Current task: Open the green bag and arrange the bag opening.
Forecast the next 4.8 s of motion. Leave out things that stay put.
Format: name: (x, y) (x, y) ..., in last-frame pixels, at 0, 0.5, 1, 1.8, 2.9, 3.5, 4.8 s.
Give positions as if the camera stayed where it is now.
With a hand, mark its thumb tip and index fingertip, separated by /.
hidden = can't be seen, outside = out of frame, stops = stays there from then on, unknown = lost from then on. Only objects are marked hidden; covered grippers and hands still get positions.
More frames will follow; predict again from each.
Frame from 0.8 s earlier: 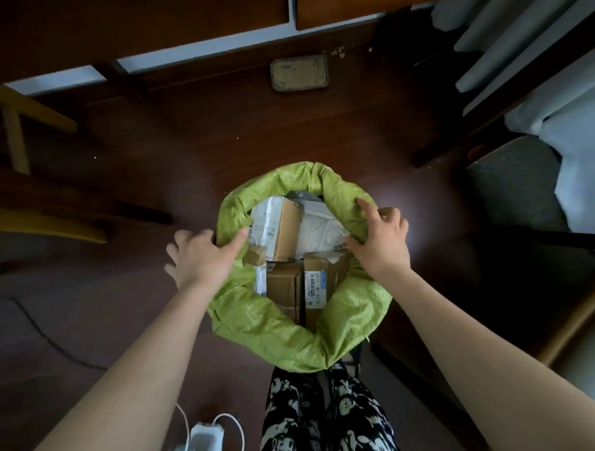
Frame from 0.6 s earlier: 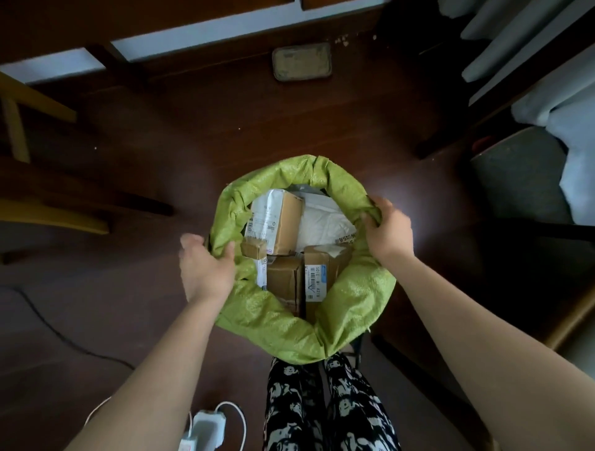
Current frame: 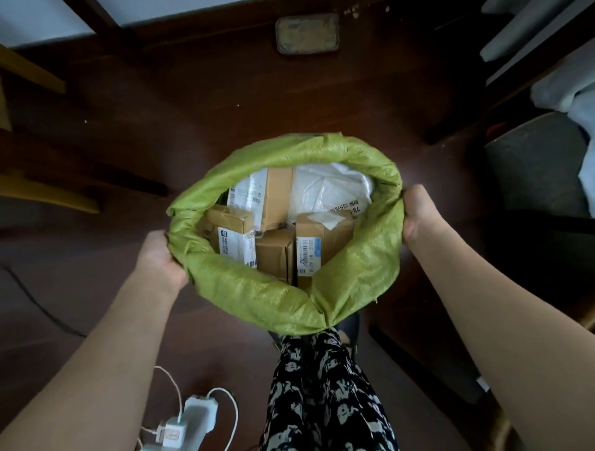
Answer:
green woven bag: (288, 234) (290, 223) (290, 212) (294, 215) (290, 237) (287, 238) (289, 242)
left hand: (179, 231)/(203, 223) (247, 254)/(204, 267) (215, 280)/(211, 269) (220, 267)/(185, 245) (234, 151)/(243, 166) (196, 204)/(188, 207) (223, 277)/(228, 262)
right hand: (392, 187)/(373, 190) (362, 227)/(393, 226) (384, 244)/(375, 239) (405, 230)/(420, 213) (354, 122)/(346, 133) (374, 169)/(377, 179) (358, 237)/(352, 224)

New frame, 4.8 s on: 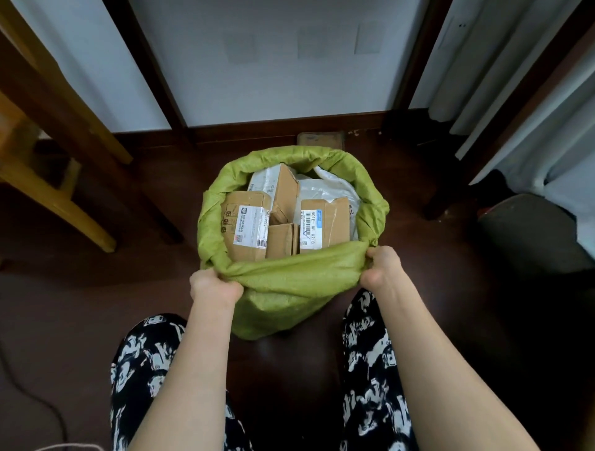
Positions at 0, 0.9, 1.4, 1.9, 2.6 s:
left hand: (217, 274)/(226, 262) (197, 250)/(199, 261) (218, 214)/(230, 196) (254, 243)/(248, 202) (284, 276)/(283, 260)
right hand: (359, 253)/(354, 244) (364, 280)/(352, 259) (355, 209)/(373, 177) (342, 226)/(347, 184) (331, 180)/(325, 151)

